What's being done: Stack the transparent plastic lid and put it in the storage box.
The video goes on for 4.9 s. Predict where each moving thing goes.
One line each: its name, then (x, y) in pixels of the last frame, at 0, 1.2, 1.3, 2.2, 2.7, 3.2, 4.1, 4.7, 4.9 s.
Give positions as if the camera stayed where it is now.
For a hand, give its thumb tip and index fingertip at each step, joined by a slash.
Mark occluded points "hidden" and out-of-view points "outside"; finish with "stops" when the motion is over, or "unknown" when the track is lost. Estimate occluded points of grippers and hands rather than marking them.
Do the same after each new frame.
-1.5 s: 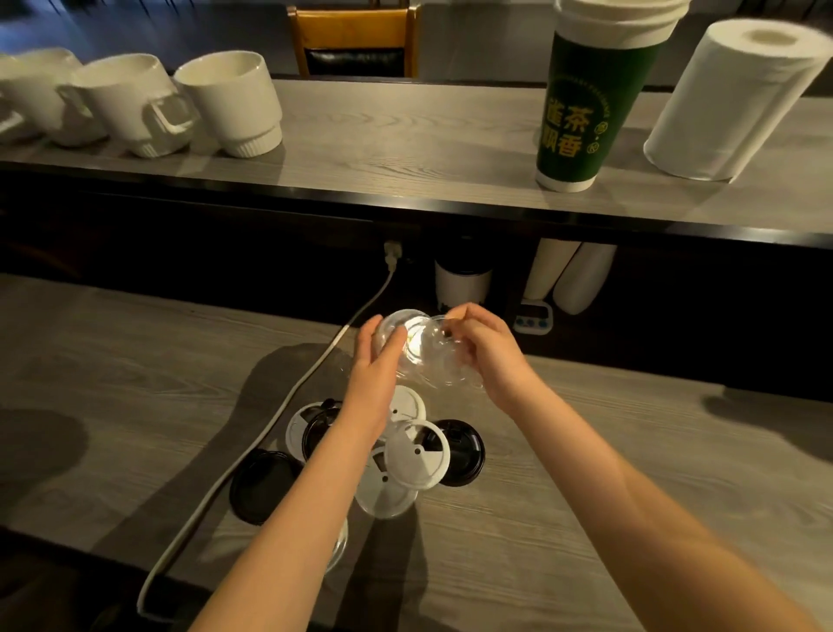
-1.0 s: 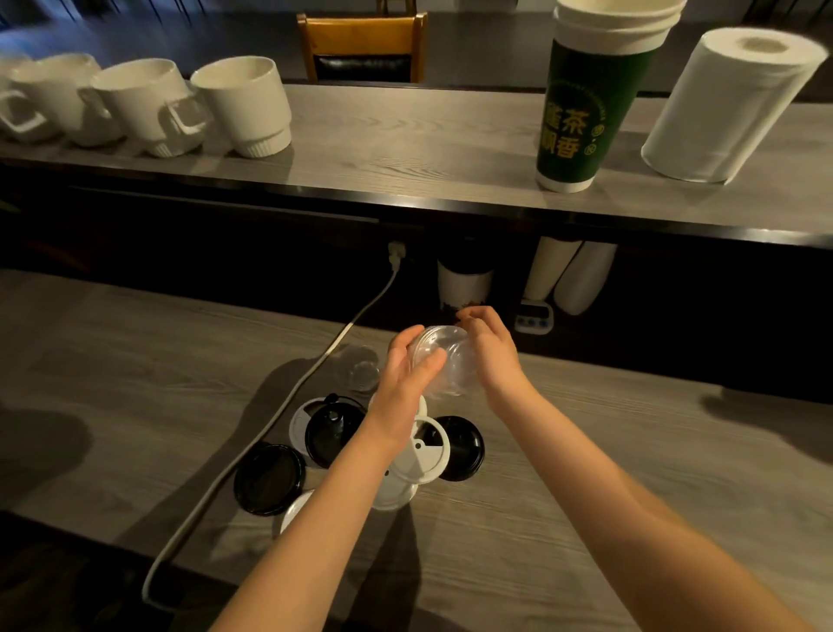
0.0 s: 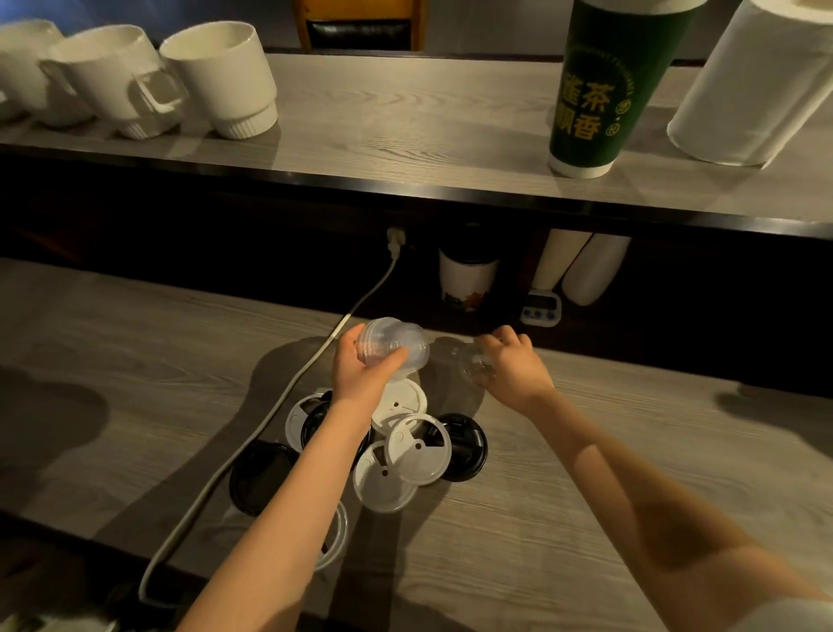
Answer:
stack of transparent lids: (394, 347) (366, 343) (336, 336) (302, 317) (368, 325) (522, 380) outside outside outside
transparent dome lid: hidden hidden hidden (369, 346) (422, 336) hidden hidden hidden hidden
left hand: (404, 349)/(374, 325) (351, 333)/(345, 322) (323, 331)/(312, 319) (296, 316)/(281, 304) (367, 316)/(351, 295) (508, 365)/(495, 331) outside outside outside
right hand: (473, 369)/(476, 336) (423, 350)/(425, 307) (421, 343)/(418, 316) (374, 373)/(372, 338) (415, 370)/(427, 331) (536, 374)/(531, 315) outside outside outside

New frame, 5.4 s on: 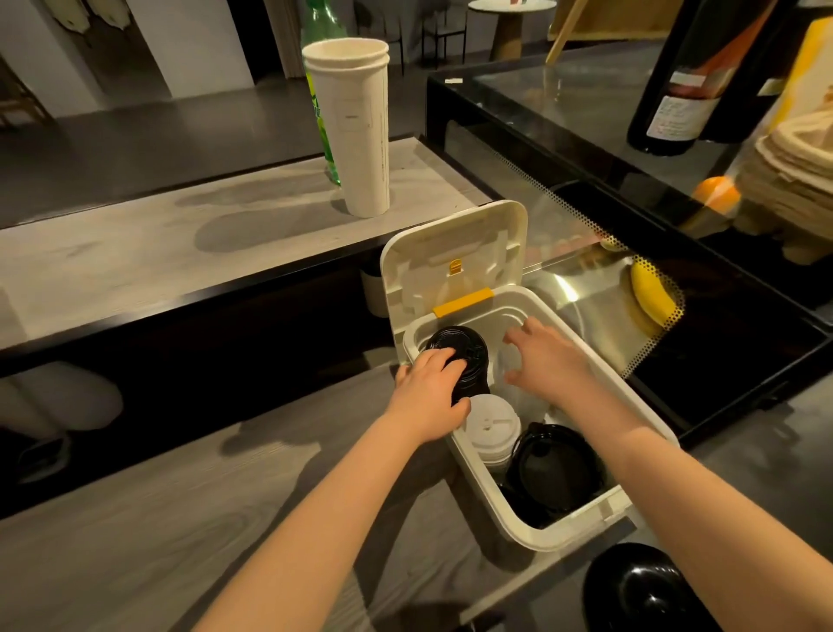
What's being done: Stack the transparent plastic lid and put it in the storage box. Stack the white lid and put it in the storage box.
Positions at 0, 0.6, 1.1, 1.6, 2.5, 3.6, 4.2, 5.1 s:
stack of transparent lids: (515, 366) (527, 382) (534, 380) stops
left hand: (467, 393)/(462, 353) (467, 389)/(463, 350) (337, 399)/(322, 360) outside outside outside outside outside
right hand: (504, 369)/(505, 336) (519, 393)/(529, 344) (381, 385)/(384, 336) (43, 558)/(58, 510) outside outside outside outside

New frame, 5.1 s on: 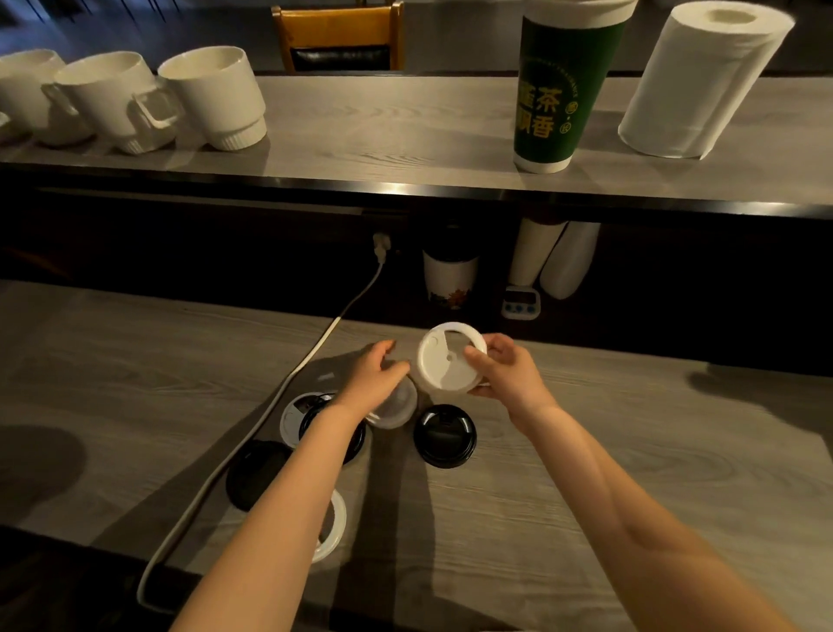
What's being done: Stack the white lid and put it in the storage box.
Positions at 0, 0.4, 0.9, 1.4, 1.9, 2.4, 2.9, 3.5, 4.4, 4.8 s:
white cup lid: (452, 357) (473, 351) (491, 324) hidden hidden hidden hidden hidden hidden hidden
white cup lid: (391, 401) (393, 393) (460, 331) (473, 338) (525, 358) (569, 371) outside outside outside outside
small black cup lid: (445, 435) (445, 435) (445, 435) (445, 435) (449, 432) (462, 389) (754, 387) outside outside outside
left hand: (409, 363)/(394, 341) (405, 411)/(385, 367) (479, 364)/(449, 292) (489, 373)/(452, 289) (467, 462)/(430, 395) (479, 420)/(446, 351) (771, 430)/(727, 325) outside outside outside
right hand: (463, 347)/(465, 345) (486, 345)/(486, 344) (501, 321)/(498, 321) (474, 338)/(485, 333) (535, 357)/(544, 344) (570, 374)/(594, 349) outside outside outside outside

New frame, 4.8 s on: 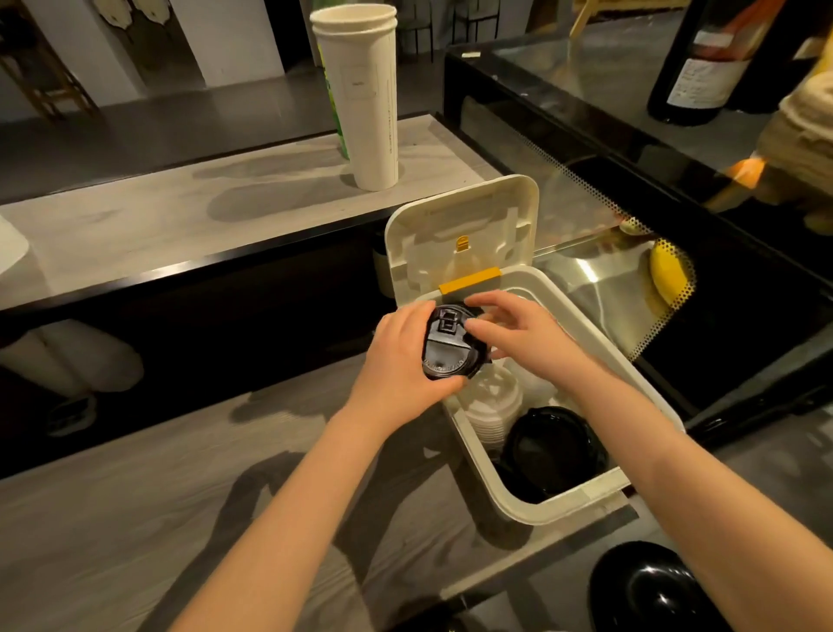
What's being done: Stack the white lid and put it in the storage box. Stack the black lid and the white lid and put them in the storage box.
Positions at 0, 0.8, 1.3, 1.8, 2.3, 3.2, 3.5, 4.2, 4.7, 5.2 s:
white cup lid: outside outside outside outside outside outside outside outside outside (115, 433)
small black cup lid: (454, 341) (460, 326) stops
black cup lid with stopper: outside outside outside outside outside outside outside outside outside (249, 413)
left hand: (465, 373)/(436, 298) (437, 381)/(408, 332) (286, 413)/(254, 368) outside outside outside outside outside outside (163, 451)/(114, 371)
right hand: (464, 325)/(460, 306) (462, 315)/(479, 310) (335, 356)/(333, 315) (30, 543)/(35, 486) outside outside outside outside outside (285, 395)/(287, 378)

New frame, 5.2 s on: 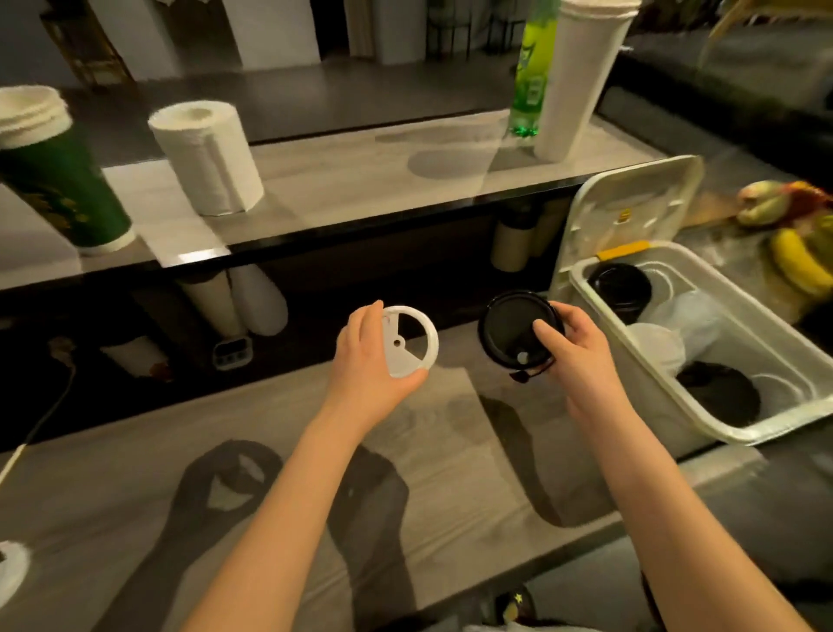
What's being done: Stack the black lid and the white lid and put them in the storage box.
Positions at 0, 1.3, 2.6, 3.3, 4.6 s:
white cup lid: (402, 341) (630, 322) (665, 335) (658, 343) (658, 343)
black cup lid with stopper: (519, 331) (732, 371) (740, 377) stops
left hand: (428, 362)/(380, 294) (664, 344)/(624, 285) (663, 351)/(629, 297) (550, 349)/(516, 307) outside
right hand: (532, 323)/(536, 308) (729, 357)/(716, 338) (679, 318)/(677, 310) (592, 316)/(579, 289) (25, 562)/(35, 536)

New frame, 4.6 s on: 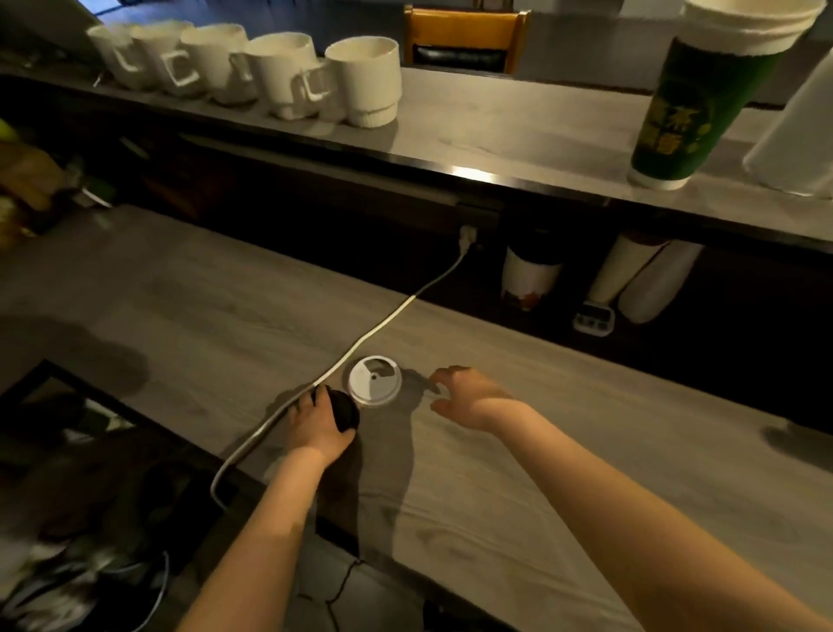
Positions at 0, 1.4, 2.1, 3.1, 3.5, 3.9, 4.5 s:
white cup lid: (375, 379) (460, 338) outside outside outside outside outside
black cup lid with stopper: (332, 412) (544, 354) outside outside outside outside outside
left hand: (354, 425)/(318, 383) (475, 363)/(451, 300) outside outside outside outside outside
right hand: (431, 400)/(432, 381) (555, 357)/(572, 333) outside outside outside outside outside

